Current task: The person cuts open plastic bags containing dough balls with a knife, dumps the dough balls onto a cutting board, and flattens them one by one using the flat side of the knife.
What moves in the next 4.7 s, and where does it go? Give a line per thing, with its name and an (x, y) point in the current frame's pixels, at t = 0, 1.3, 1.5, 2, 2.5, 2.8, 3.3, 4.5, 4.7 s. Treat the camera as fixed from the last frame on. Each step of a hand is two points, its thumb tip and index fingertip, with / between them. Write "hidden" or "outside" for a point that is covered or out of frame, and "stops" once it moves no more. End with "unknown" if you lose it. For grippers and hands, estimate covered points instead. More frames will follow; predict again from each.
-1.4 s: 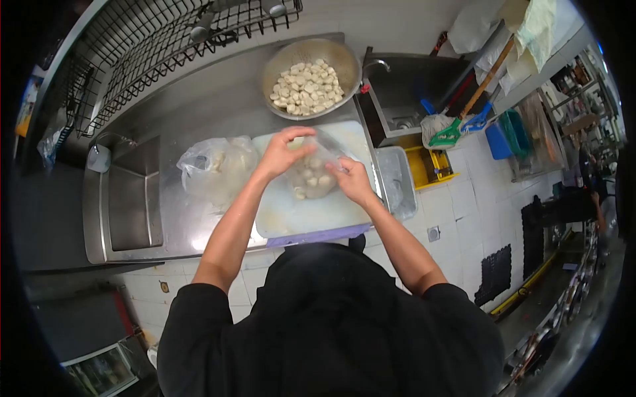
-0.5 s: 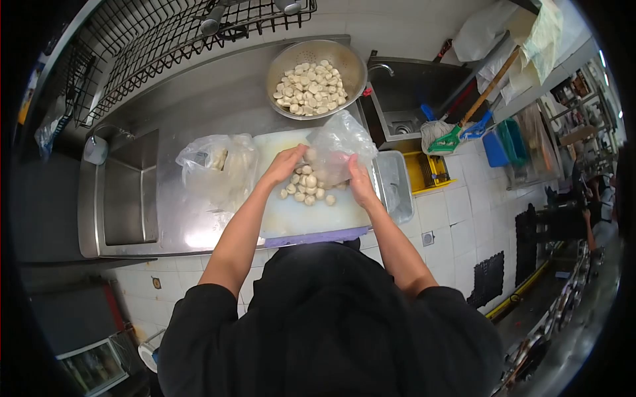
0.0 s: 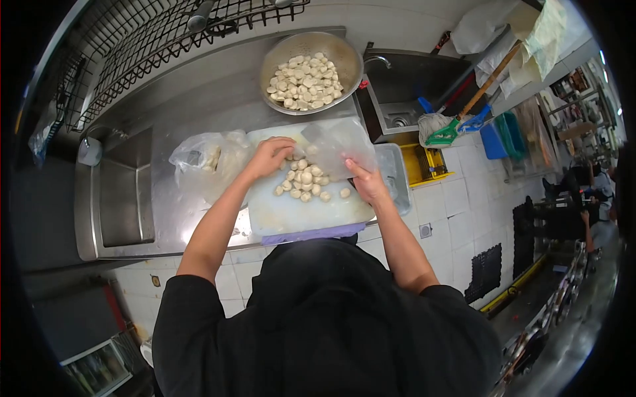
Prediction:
clear plastic bag: (340, 148) (410, 146) (414, 151) (390, 175) stops
large kitchen knife: (318, 139) (318, 139) (318, 139) (318, 139) (318, 139) (318, 139) (337, 156) (343, 173) (340, 176)
left hand: (289, 150)/(293, 145) (337, 168)/(327, 147) (329, 180)/(320, 157) (295, 173)/(288, 157) (225, 230)/(216, 221) (219, 229)/(215, 224) (247, 209)/(241, 207) (327, 174)/(322, 152) (321, 173)/(319, 156)
right hand: (348, 162)/(345, 149) (423, 157)/(412, 148) (422, 156)/(410, 157) (323, 118)/(337, 109) (314, 156)/(318, 148) (337, 173)/(342, 162) (343, 187)/(359, 176) (355, 203)/(363, 207) (352, 207)/(360, 210)

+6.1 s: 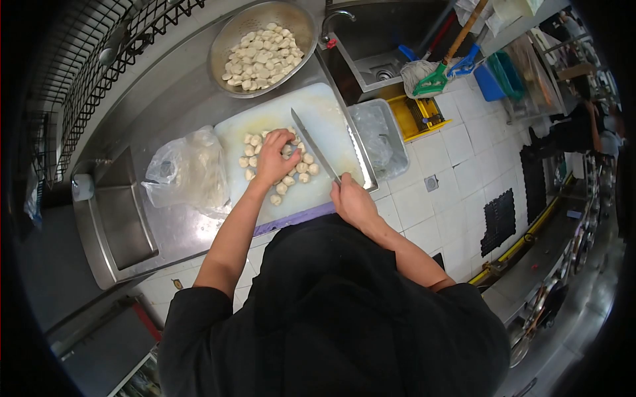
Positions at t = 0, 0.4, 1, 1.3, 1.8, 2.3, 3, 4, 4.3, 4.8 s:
large kitchen knife: (314, 147) (306, 151) (297, 141) (303, 130) (317, 126) (307, 151) (305, 146) (302, 159) (301, 160) (294, 140)
left hand: (298, 152)/(293, 140) (297, 153)/(292, 140) (296, 149)/(290, 139) (304, 145)/(299, 134) (319, 162)/(318, 151) (287, 154)/(287, 140) (298, 159)/(291, 149) (298, 174)/(292, 152) (298, 173)/(292, 152) (299, 168)/(293, 148)
right hand: (334, 186)/(344, 188) (327, 193)/(338, 193) (314, 177)/(323, 176) (321, 160)/(332, 159) (333, 159)/(344, 159) (327, 181)/(337, 180) (321, 181)/(331, 181) (324, 197)/(335, 198) (320, 200)/(333, 200) (312, 174)/(322, 174)

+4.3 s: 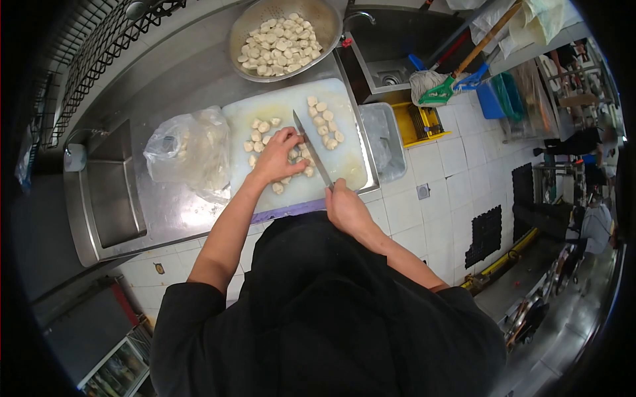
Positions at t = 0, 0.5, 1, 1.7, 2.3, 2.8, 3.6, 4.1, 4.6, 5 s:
large kitchen knife: (312, 150) (304, 131) (310, 135) (310, 140) (324, 137) (312, 156) (314, 155) (321, 140) (312, 153) (313, 152)
bunch of dough balls: (285, 151) (285, 149) (287, 149) (289, 148) (294, 145) (295, 141) stops
left hand: (305, 164)/(301, 142) (306, 159)/(302, 138) (297, 159)/(294, 146) (301, 164)/(298, 153) (307, 162)/(312, 139) (304, 162)/(304, 157) (278, 123)/(278, 113) (296, 154)/(298, 146) (305, 171)/(300, 153) (306, 169)/(301, 155)
right hand: (326, 192)/(338, 194) (318, 166)/(328, 167) (326, 173)/(335, 173) (327, 177)/(338, 178) (337, 177)/(347, 179) (333, 192)/(344, 192) (336, 186)/(345, 187) (335, 176)/(346, 178) (333, 188)/(342, 188) (332, 188)/(343, 189)

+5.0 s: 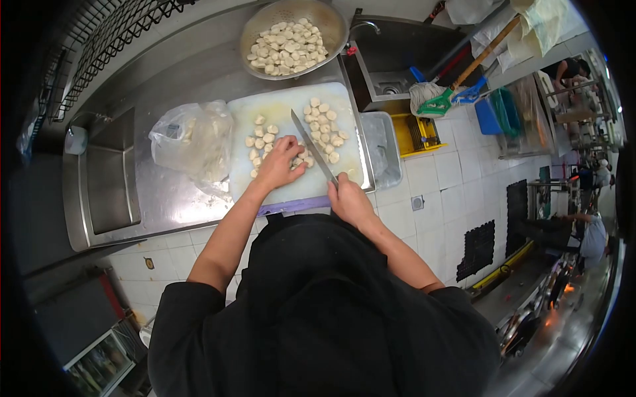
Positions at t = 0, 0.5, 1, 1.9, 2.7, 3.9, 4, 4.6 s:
large kitchen knife: (313, 149) (305, 150) (308, 131) (310, 154) (313, 156) (307, 131) (303, 140) (299, 144)
bunch of dough balls: (300, 141) (298, 140) (299, 138) (302, 137) (307, 137) (310, 135) (315, 134) (315, 137)
left hand: (305, 166)/(301, 152) (303, 164)/(300, 150) (311, 162)/(305, 146) (288, 165)/(287, 151) (303, 167)/(297, 148) (304, 161)/(298, 145) (295, 161)/(288, 142) (288, 167)/(283, 141)
right hand: (330, 185)/(340, 187) (322, 187)/(333, 188) (324, 166)/(334, 167) (328, 187)/(338, 189) (332, 190)/(342, 191) (322, 166)/(332, 166) (321, 176)/(331, 177) (313, 180)/(323, 181)

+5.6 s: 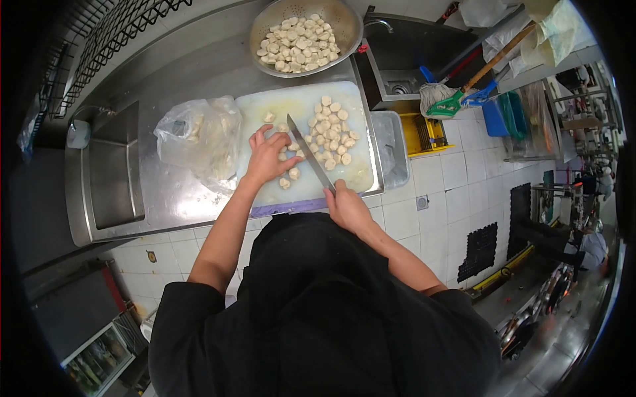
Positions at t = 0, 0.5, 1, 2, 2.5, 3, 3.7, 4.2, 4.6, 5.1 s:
large kitchen knife: (310, 155) (310, 145) (314, 146) (311, 158) (297, 141) (311, 156) (300, 156) (298, 154) (293, 159) (281, 137)
left hand: (298, 158)/(288, 143) (296, 159)/(289, 142) (306, 165)/(290, 142) (303, 165)/(296, 150) (302, 166)/(296, 150) (272, 127)/(272, 117) (279, 164)/(282, 149) (282, 159)/(279, 147) stops
right hand: (327, 192)/(337, 193) (327, 180)/(338, 181) (330, 183)/(340, 185) (332, 192)/(343, 194) (315, 171)/(325, 171) (329, 189)/(339, 192) (317, 190)/(327, 191) (316, 190)/(327, 192) (311, 196)/(322, 198) (296, 171)/(307, 172)

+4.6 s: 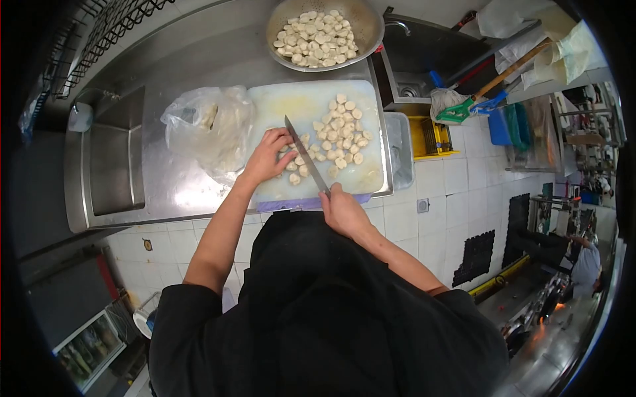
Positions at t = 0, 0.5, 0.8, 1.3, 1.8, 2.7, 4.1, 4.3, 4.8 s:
large kitchen knife: (306, 155) (294, 132) (308, 127) (310, 143) (293, 149) (288, 154) (292, 144) (288, 141) (292, 134)
left hand: (294, 154)/(292, 142) (295, 154)/(293, 142) (297, 147)/(296, 139) (282, 158)/(281, 141) (283, 158)/(280, 146) (279, 158)/(279, 147) (274, 159)/(271, 142) (278, 173)/(273, 153) (285, 174)/(281, 152)
right hand: (322, 194)/(333, 197) (308, 167)/(319, 169) (321, 164)/(332, 168) (319, 181)/(329, 184) (308, 185)/(319, 187) (298, 195)/(309, 199) (305, 182)/(316, 186) (301, 175)/(310, 179) (303, 169)/(315, 171)

